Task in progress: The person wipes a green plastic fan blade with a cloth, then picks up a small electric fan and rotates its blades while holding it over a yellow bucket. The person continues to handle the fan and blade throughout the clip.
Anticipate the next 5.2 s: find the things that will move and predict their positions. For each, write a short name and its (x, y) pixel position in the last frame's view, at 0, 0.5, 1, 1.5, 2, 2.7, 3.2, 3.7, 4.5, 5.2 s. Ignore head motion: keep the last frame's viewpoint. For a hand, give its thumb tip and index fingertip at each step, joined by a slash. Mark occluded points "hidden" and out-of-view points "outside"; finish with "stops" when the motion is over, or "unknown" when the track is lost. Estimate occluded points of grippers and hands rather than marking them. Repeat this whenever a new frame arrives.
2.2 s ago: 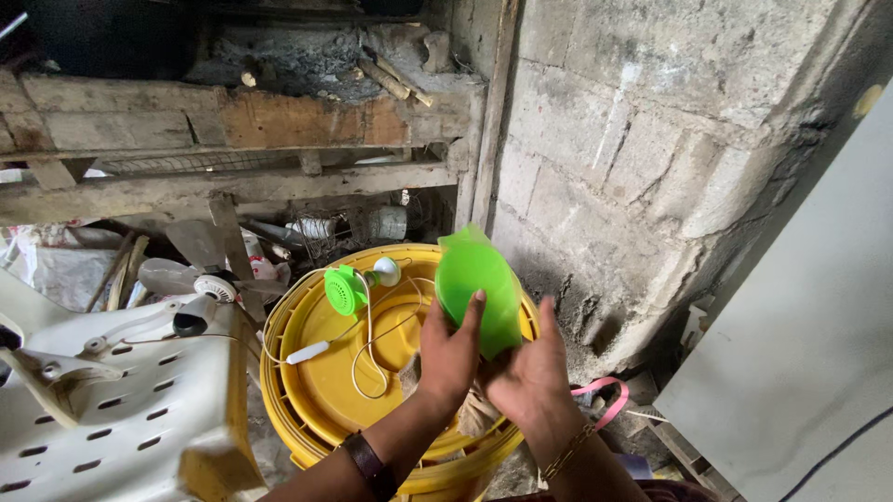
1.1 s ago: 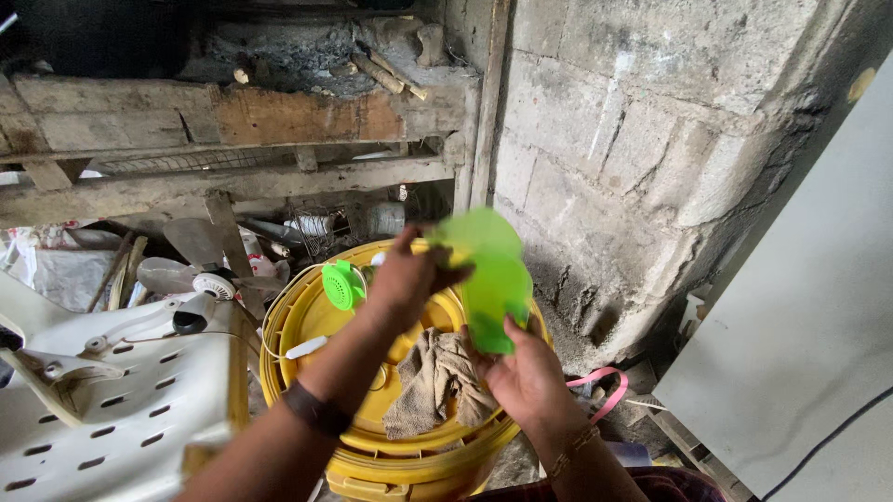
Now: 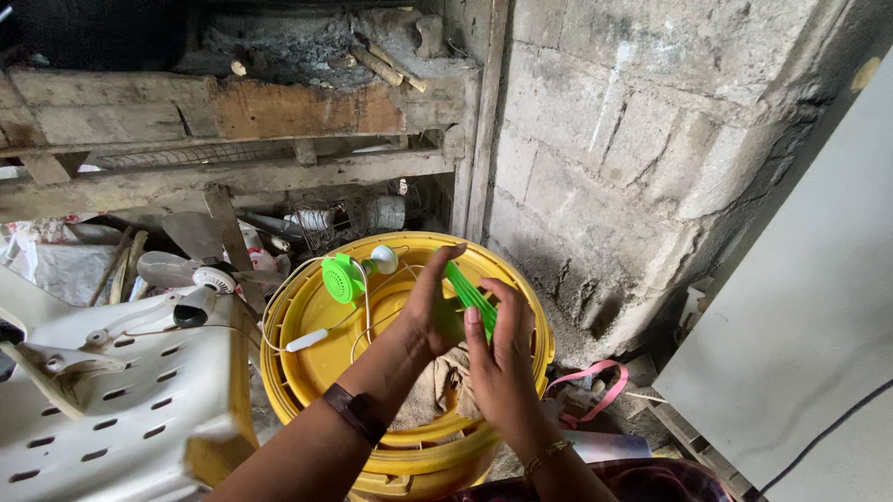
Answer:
stack of green plastic fan blades: (470, 298) (471, 332) (471, 341) (480, 342) (478, 336) (469, 335) (455, 330) (457, 333) (467, 331) (477, 352)
left hand: (454, 248)/(477, 275) (491, 286)/(502, 316) (488, 287)/(507, 326) (471, 316)/(493, 361) (477, 328)/(487, 339) (469, 337)/(478, 347) (463, 341)/(471, 341) (465, 337)/(475, 344) (474, 337)/(479, 350) (479, 332)/(494, 354)
right hand: (472, 316)/(484, 288) (453, 393)/(494, 274) (446, 389)/(485, 270) (454, 391)/(481, 282) (468, 340)/(498, 293) (454, 365)/(462, 339) (442, 366)/(439, 341) (445, 364)/(447, 341) (454, 360)/(457, 337) (453, 419)/(470, 292)

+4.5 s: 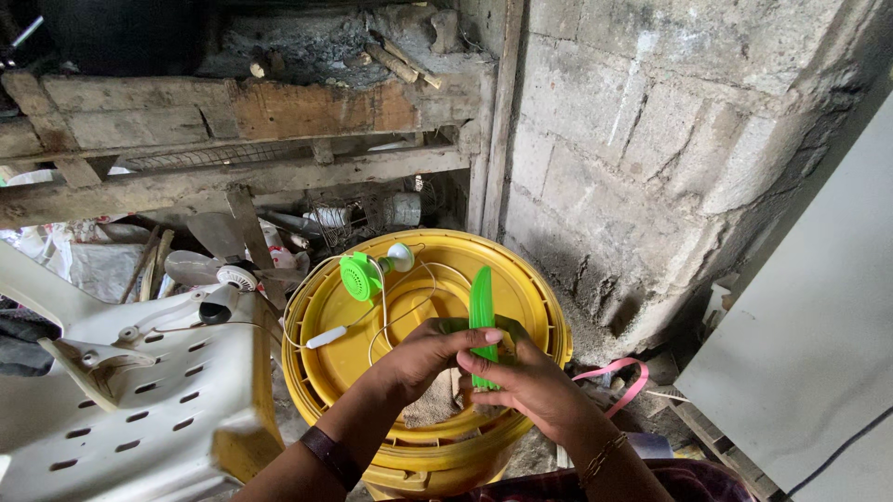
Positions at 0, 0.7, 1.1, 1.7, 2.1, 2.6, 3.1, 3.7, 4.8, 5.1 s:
stack of green plastic fan blades: (483, 328) (505, 350) (500, 340) (499, 329) (500, 343) (506, 350) (490, 336) (310, 294) (128, 389) (128, 389)
beige cloth rag: (434, 400) (434, 400) (434, 400) (434, 400) (434, 400) (434, 400) (434, 400) (442, 370) stops
left hand: (489, 334)/(495, 347) (494, 328)/(511, 350) (492, 329)/(513, 350) (486, 334)/(503, 339) (500, 356)/(530, 362) (500, 351)/(525, 375) (467, 322)/(447, 336) (281, 314)/(298, 324) (122, 357)/(102, 383) (110, 363)/(81, 389)
right hand: (470, 357)/(472, 334) (470, 417)/(485, 289) (488, 395)/(522, 263) (500, 336)/(515, 302) (529, 314)/(518, 302) (538, 312)/(526, 297) (526, 315)/(526, 315) (467, 373)/(474, 370) (456, 402)/(469, 395) (459, 403)/(470, 396)

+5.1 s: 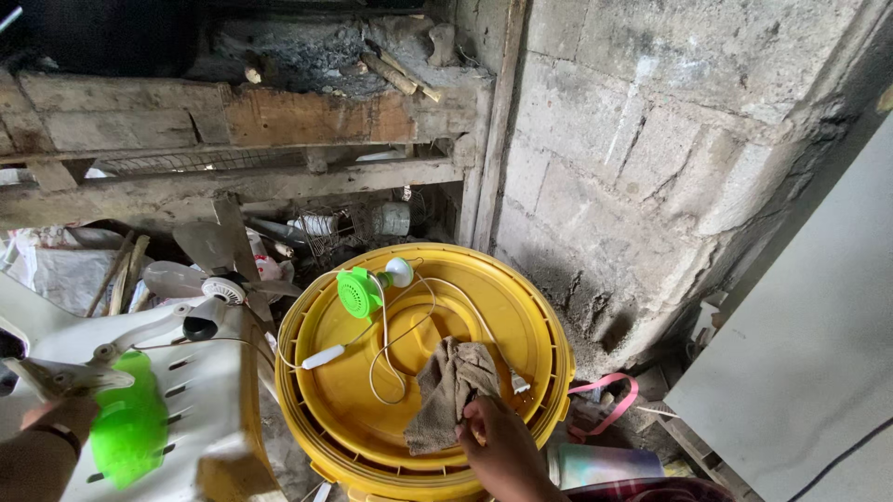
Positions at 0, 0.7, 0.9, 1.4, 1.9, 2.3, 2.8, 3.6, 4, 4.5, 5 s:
green fan hub and motor with white cord: (366, 289) (366, 289) (366, 289) (364, 288) (363, 287) (360, 293) (329, 247) (110, 378) (107, 413) stops
white clip fan with grey blades: (207, 310) (230, 252) (267, 173) (546, 222) (622, 287) (607, 306) (604, 300) (594, 301) (590, 298) (595, 302) (586, 296)
beige cloth rag: (452, 390) (449, 390) (448, 389) (456, 429) stops
left hand: (84, 374)/(50, 401) (109, 323)/(72, 355) (123, 268)/(107, 298) (363, 327)/(364, 336) (368, 303)/(337, 301) (374, 245)/(359, 278) (352, 261)/(311, 243) (173, 349)/(105, 347) (339, 324)/(333, 313) outside (136, 305)/(126, 301)
right hand: (460, 427)/(471, 419) (452, 425)/(463, 414) (451, 421)/(461, 414) (561, 264)/(528, 262) (623, 292)/(590, 297) (608, 312)/(575, 309) (604, 309)/(572, 304) (600, 311)/(562, 307) (598, 307)/(561, 306) (601, 311)/(566, 308) (592, 308)/(556, 308)

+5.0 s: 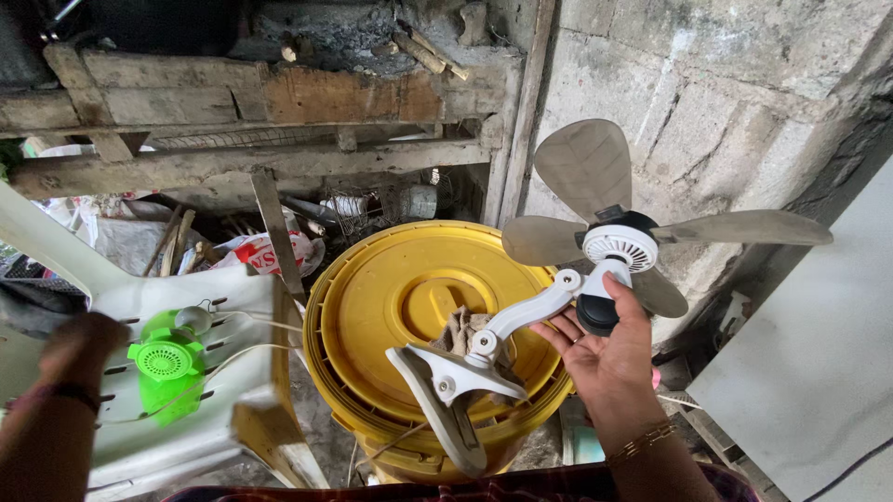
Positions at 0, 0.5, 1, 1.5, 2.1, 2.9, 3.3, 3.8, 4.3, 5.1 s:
white clip fan with grey blades: (610, 272) (557, 251) (538, 222) (482, 193) (501, 217) (518, 224) (527, 230) (515, 221) (523, 223) (524, 226)
left hand: (184, 273)/(175, 269) (466, 240)/(453, 246) (475, 192)/(502, 201) (466, 152)/(489, 175) (499, 222)/(518, 238) (513, 220)/(515, 275) (553, 238)/(520, 295) (534, 220)/(504, 283) (542, 221)/(550, 271) (540, 220)/(543, 272)
right hand: (613, 278)/(578, 281) (554, 258)/(530, 261) (500, 264)/(515, 235) (485, 257)/(471, 248) (498, 269)/(476, 277) (523, 268)/(500, 278) (526, 270)/(508, 288) (537, 251)/(483, 290) (537, 253)/(499, 293) (520, 273)/(504, 284)

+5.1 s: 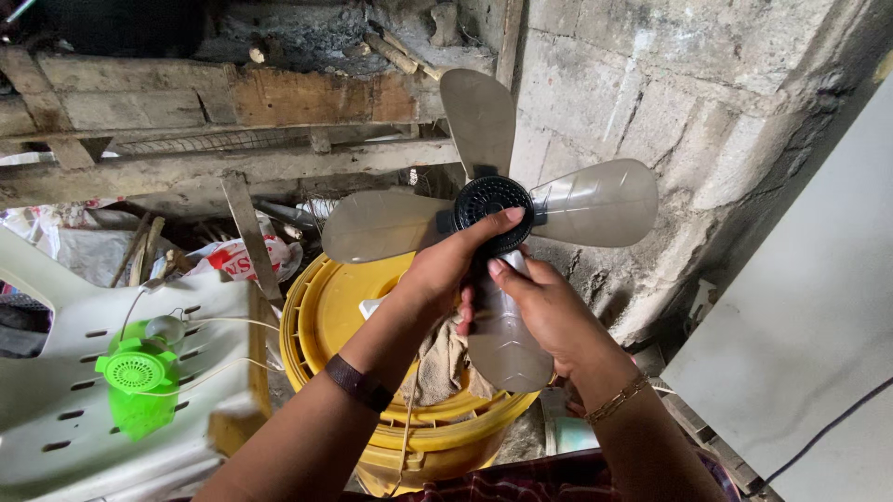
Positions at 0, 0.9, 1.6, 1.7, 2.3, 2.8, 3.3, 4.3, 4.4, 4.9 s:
white clip fan with grey blades: (493, 219) (504, 217) (492, 172) (492, 177) (503, 168) (507, 168) (502, 160) (505, 161) stops
left hand: (507, 212)/(513, 263) (499, 252)/(441, 277) (518, 201)/(506, 147) (518, 206)/(504, 154) (529, 194)/(511, 144) (532, 194)/(517, 146) (533, 185)/(512, 140) (533, 187)/(514, 141) (534, 187)/(514, 143) (528, 121)/(518, 116)
right hand: (490, 264)/(476, 276) (506, 259)/(474, 278) (486, 214)/(464, 232) (486, 216)/(465, 232) (505, 204)/(485, 220) (502, 203)/(487, 221) (502, 198)/(489, 210) (503, 198)/(488, 210) (500, 202)/(489, 213) (511, 216)/(497, 218)

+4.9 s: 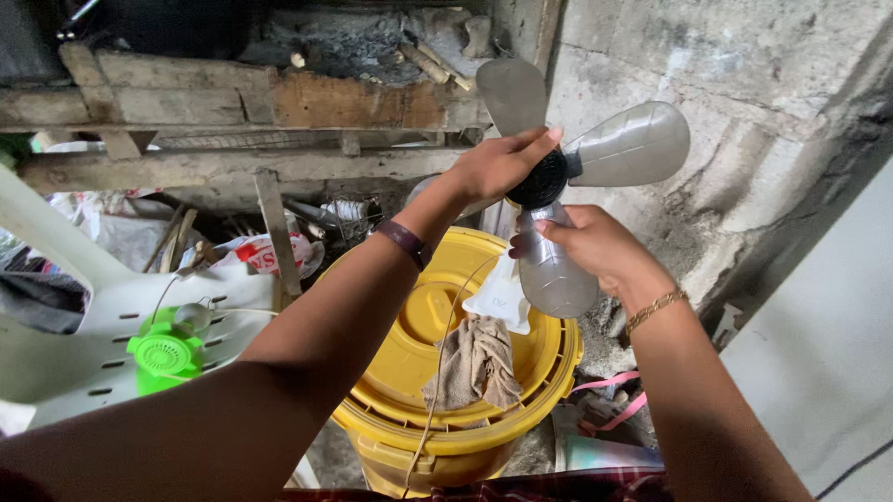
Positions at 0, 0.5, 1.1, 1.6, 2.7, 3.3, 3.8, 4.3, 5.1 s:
white clip fan with grey blades: (534, 179) (536, 174) (540, 186) (536, 183) (519, 177) (467, 210) (438, 253) (467, 262) (444, 279)
left hand: (560, 135)/(549, 130) (578, 193)/(550, 152) (586, 198)/(584, 140) (589, 186)/(576, 158) (508, 239)/(475, 188) (477, 187)/(480, 202) (424, 250)/(429, 267) (443, 264)/(444, 269) (423, 286)/(455, 290)
right hand: (536, 227)/(521, 229) (550, 208)/(512, 224) (538, 225)/(515, 237) (539, 214)/(523, 233) (625, 237)/(648, 210) (535, 281)/(513, 245) (452, 359)/(422, 318) (445, 309)/(437, 320) (451, 318)/(445, 325)

